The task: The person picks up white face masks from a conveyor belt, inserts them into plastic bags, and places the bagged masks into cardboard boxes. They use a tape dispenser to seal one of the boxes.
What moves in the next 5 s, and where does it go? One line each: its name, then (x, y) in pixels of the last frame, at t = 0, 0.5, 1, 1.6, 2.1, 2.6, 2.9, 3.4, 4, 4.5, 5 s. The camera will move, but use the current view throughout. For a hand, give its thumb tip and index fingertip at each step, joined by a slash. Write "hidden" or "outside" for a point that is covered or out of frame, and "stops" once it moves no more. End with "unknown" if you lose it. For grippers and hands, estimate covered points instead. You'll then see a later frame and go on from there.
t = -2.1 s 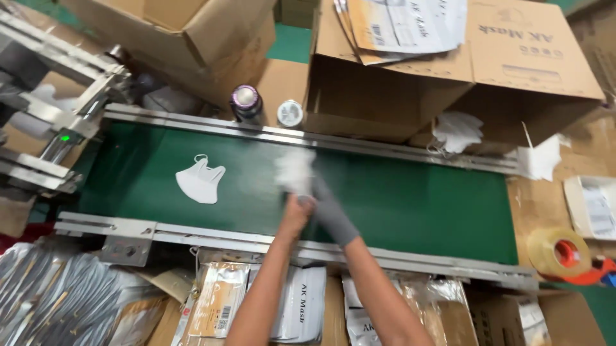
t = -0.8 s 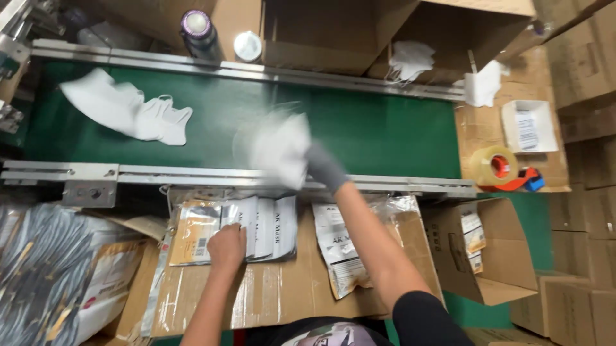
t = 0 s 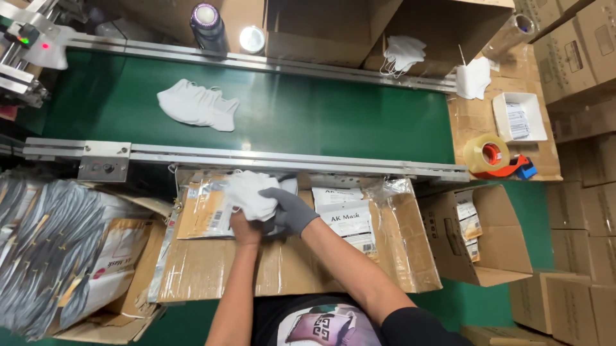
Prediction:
stack of white face masks: (250, 194) (285, 174) (299, 172) hidden hidden hidden hidden hidden hidden hidden hidden
stack of white face masks: (202, 107) (202, 107) (202, 107) (202, 107) (202, 107) (202, 107) (202, 107) (202, 107) (229, 88) (259, 71) (277, 83)
AK Mask plastic bag: (223, 209) (241, 212) (268, 188) (271, 174) (295, 192) (302, 213) (278, 204) (347, 207) (335, 193) stops
left hand: (260, 208)/(255, 197) (261, 211)/(260, 210) (286, 187)/(285, 187) (281, 196)/(275, 179) (290, 198)/(276, 175) (282, 183)/(279, 184) (256, 163)/(253, 168) (278, 185)/(280, 186) (211, 107)/(204, 107) (276, 118)/(273, 109) (207, 98)/(198, 96)
right hand: (262, 194)/(255, 193) (298, 178)/(293, 170) (296, 180)/(311, 162) (293, 202)/(286, 184) (301, 200)/(297, 188) (296, 196)/(294, 190) (305, 221)/(310, 218) (361, 206)/(361, 197) (244, 98)/(272, 85) (264, 92)/(263, 85) (288, 95)/(289, 91)

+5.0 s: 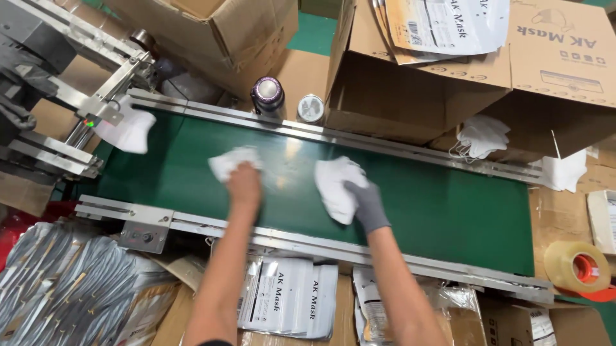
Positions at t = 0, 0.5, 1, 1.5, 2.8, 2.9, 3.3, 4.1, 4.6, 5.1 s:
stack of white face masks: (338, 187) (395, 256) (406, 273) (406, 272) (412, 246) (397, 223) (310, 221) (353, 243) (326, 292) (297, 332)
AK Mask plastic bag: (260, 295) (260, 295) (260, 295) (260, 295) (260, 295) (260, 295) (260, 295) (260, 295) (253, 289) (249, 307)
left hand: (258, 171)/(249, 168) (328, 264)/(303, 227) (303, 246)/(303, 218) (308, 260)/(302, 219) (261, 176)/(241, 172) (280, 182)/(273, 181) (301, 227)/(285, 203) (285, 271)/(276, 263) (284, 283)/(285, 281) (274, 306)/(272, 302)
right hand: (345, 184)/(346, 176) (396, 248)/(395, 234) (403, 245)/(400, 234) (401, 242)/(399, 233) (415, 240)/(415, 228) (400, 220)/(402, 211) (317, 222)/(324, 186) (356, 216)/(360, 182) (335, 262)/(333, 246) (307, 295)/(305, 288)

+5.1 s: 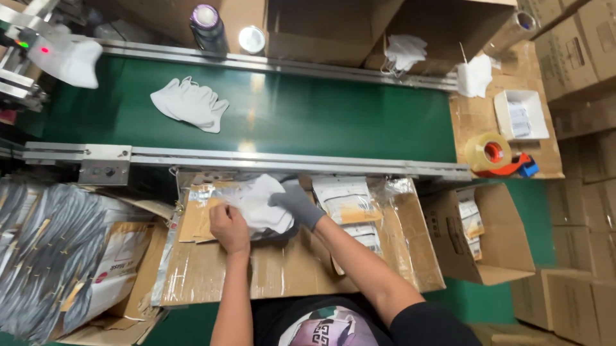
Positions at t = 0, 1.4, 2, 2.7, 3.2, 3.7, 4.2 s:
stack of white face masks: (190, 105) (190, 105) (190, 105) (190, 105) (243, 87) (297, 80) (272, 101)
AK Mask plastic bag: (219, 213) (279, 197) (277, 194) (342, 209) stops
left hand: (241, 206)/(239, 203) (264, 173)/(260, 174) (249, 160)/(249, 163) (289, 164)/(285, 158) (263, 106)/(248, 104) (213, 100)/(202, 97) (260, 110)/(241, 103)
right hand: (271, 196)/(269, 196) (283, 183)/(295, 185) (315, 231)/(313, 221) (325, 159)/(330, 149) (324, 127)/(322, 130) (305, 99)/(304, 89) (277, 114)/(275, 106)

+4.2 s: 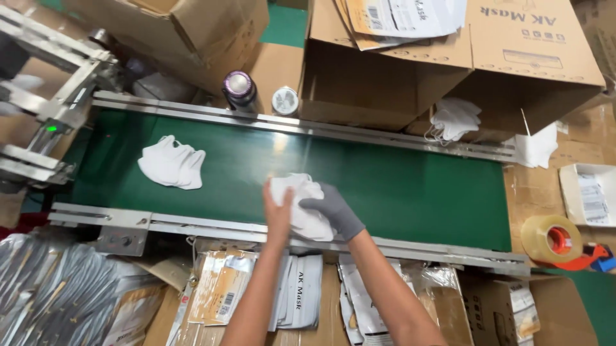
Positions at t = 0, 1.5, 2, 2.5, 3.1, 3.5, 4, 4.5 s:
stack of white face masks: (302, 205) (371, 254) (379, 264) (377, 264) (360, 231) (348, 192) (296, 209) (295, 224)
left hand: (289, 191)/(270, 179) (306, 250)/(284, 213) (300, 249)/(286, 211) (303, 253)/(286, 212) (313, 221)/(290, 195) (255, 171)/(249, 168) (295, 216)/(281, 188) (293, 230)/(276, 188)
right hand: (307, 201)/(306, 188) (375, 230)/(374, 219) (378, 229)/(377, 219) (379, 229)/(377, 220) (369, 213)/(368, 203) (354, 184)/(356, 170) (310, 210)/(304, 175) (306, 222)/(303, 191)

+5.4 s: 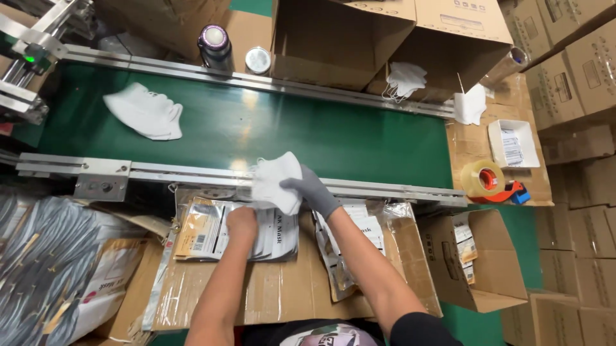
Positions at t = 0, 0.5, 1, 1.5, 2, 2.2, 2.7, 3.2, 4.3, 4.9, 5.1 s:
stack of white face masks: (276, 183) (285, 183) (267, 216) (285, 214) hidden hidden hidden hidden hidden hidden hidden
AK Mask plastic bag: (217, 231) (218, 222) (221, 228) (243, 217) (265, 179) (281, 208) (282, 228) (284, 226) (354, 231) (602, 250) (545, 233)
bunch of filled AK Mask bags: (339, 274) (339, 274) (339, 274) (339, 274) (339, 274) (339, 274) (339, 274) (339, 274) (345, 266) (566, 282) (519, 258)
left hand: (247, 222)/(247, 222) (244, 217)/(242, 215) (238, 214)/(236, 214) (280, 197)/(278, 199) (272, 202)/(285, 187) (284, 238)/(287, 236) (266, 197)/(265, 198) (265, 177)/(264, 178) (343, 283)/(337, 242) unknown
right hand: (283, 182)/(282, 168) (290, 184)/(292, 170) (276, 213)/(276, 205) (276, 214)/(277, 190) (285, 192)/(294, 180) (294, 208)/(291, 194) (284, 214)/(298, 211) (317, 244)/(313, 239) (341, 234)/(364, 216) (590, 261)/(581, 242) (531, 236)/(525, 223)

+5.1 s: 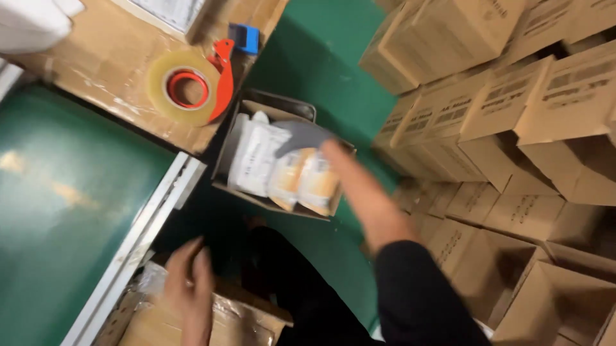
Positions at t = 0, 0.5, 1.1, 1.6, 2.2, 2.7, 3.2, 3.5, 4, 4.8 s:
AK Mask plastic bag: (274, 163) (279, 145) (286, 155) (282, 154) (286, 155) (280, 149) (280, 149) (280, 149) (280, 149) hidden
bunch of filled AK Mask bags: (298, 175) (290, 157) (295, 168) (293, 169) (294, 170) (296, 174) hidden hidden hidden hidden
small cardboard box: (282, 161) (282, 161) (282, 161) (282, 161) (282, 161) (285, 184) (280, 180) (283, 182) (274, 182) (291, 156)
printed paper slip: hidden outside outside (161, 19) (202, 42) (264, 157) (264, 157) (264, 157) (264, 157) hidden
left hand: (199, 256)/(194, 245) (279, 175)/(251, 153) (223, 67)/(216, 69) (161, 47)/(152, 43) (202, 71)/(197, 67) (256, 186)/(238, 171) (262, 195)/(248, 184) (284, 194)/(253, 195) (272, 176)/(248, 175) (300, 130)/(271, 122)
right hand: (278, 160)/(270, 129) (288, 177)/(284, 141) (293, 189)/(290, 150) (289, 189)/(286, 150) (290, 190)/(289, 149) (312, 178)/(310, 164) (263, 181)/(253, 164) (268, 183)/(257, 167) (294, 152)/(289, 155) (327, 114)/(320, 105)

